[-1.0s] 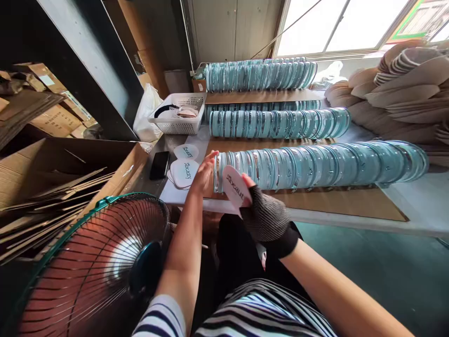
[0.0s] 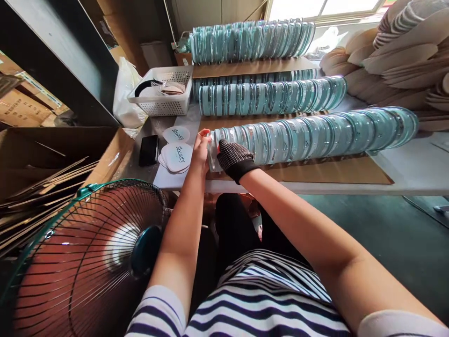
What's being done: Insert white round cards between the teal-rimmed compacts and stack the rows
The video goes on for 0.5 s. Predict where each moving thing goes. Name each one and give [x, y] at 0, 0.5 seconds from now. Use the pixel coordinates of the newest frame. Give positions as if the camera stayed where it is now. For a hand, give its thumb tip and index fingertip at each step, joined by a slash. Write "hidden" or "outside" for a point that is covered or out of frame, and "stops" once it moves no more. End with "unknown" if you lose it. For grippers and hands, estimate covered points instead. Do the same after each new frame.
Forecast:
right hand: [219, 151]/[218, 151] [217, 158]/[213, 162]

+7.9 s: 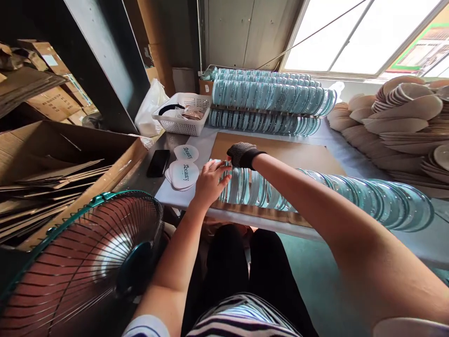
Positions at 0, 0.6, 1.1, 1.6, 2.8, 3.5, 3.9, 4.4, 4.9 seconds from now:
left hand: [229, 175]/[232, 168] [227, 174]/[230, 167] [249, 185]/[252, 173] [248, 185]/[251, 173] [269, 189]/[270, 173] [270, 188]/[270, 174] [293, 196]/[292, 176] [290, 196]/[290, 177] [316, 199]/[314, 177]
right hand: [233, 163]/[229, 160] [234, 216]/[230, 211] unknown

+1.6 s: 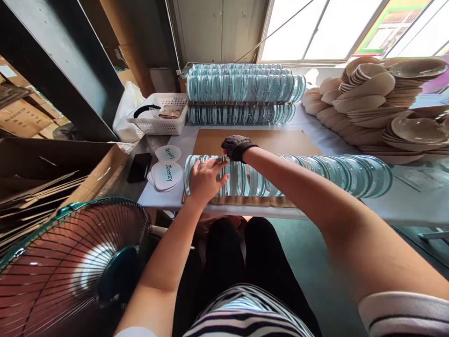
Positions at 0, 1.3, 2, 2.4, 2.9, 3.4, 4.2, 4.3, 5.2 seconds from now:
bunch of white round cards: hidden hidden hidden hidden hidden [287, 171] hidden hidden [308, 178]
left hand: [227, 176]/[229, 164] [248, 177]/[247, 162] [247, 176]/[247, 162] [270, 180]/[268, 162] [268, 181]/[266, 163] [291, 180]/[288, 160] [288, 182]/[286, 163] [286, 181]/[285, 163] [310, 182]/[304, 162]
right hand: [229, 154]/[226, 154] [248, 158]/[238, 156] [257, 202]/[253, 201] [265, 158]/[255, 156] [270, 205]/[263, 201] [288, 158]/[280, 150] [289, 204]/[281, 202] [286, 213]/[277, 209] [307, 162]/[299, 161]

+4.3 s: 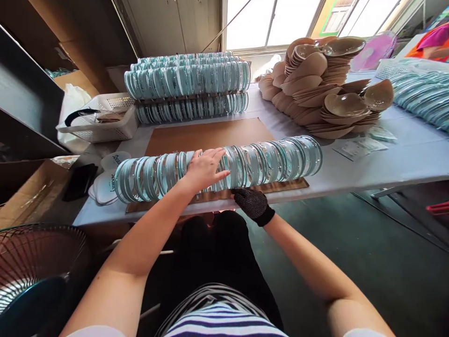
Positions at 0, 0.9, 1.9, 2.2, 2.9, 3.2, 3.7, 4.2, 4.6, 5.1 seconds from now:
bunch of white round cards: hidden [252, 165] [269, 172] [274, 174] hidden hidden hidden hidden hidden hidden
left hand: [227, 172]/[226, 153] [248, 169]/[244, 150] [269, 172]/[262, 146] [268, 173]/[262, 147] [285, 168]/[281, 143] [284, 172]/[282, 147] [293, 167]/[283, 147] [293, 168]/[284, 145] [294, 166]/[280, 151] [291, 166]/[284, 149]
right hand: [236, 202]/[231, 200] [248, 150]/[243, 149] [261, 145]/[253, 146] [278, 166]/[273, 167] [284, 141]/[284, 138] [267, 125]/[283, 138] [280, 145]/[281, 142] [276, 145]/[274, 143] [279, 146]/[272, 146] [296, 180]/[291, 179]

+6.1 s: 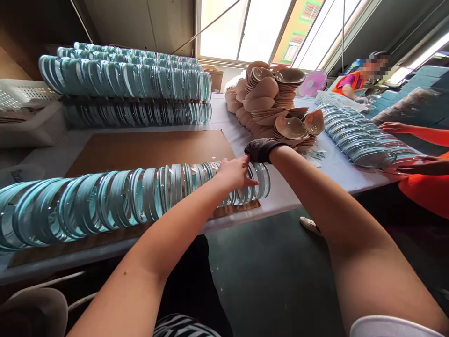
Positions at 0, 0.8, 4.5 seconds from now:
left hand: [258, 183]/[250, 160] [257, 184]/[250, 163] [17, 250]/outside
right hand: [243, 143]/[253, 152] [250, 160]/[246, 160] outside

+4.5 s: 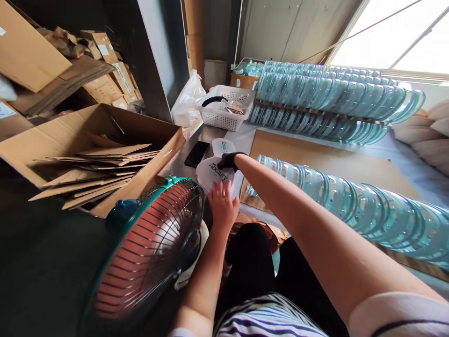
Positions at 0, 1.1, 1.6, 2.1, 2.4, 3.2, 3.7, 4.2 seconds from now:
bunch of white round cards: [214, 174] hidden [390, 277] outside outside outside outside outside
left hand: [235, 197]/[229, 181] [228, 181]/[199, 172] [365, 264]/[353, 251] outside outside outside outside outside

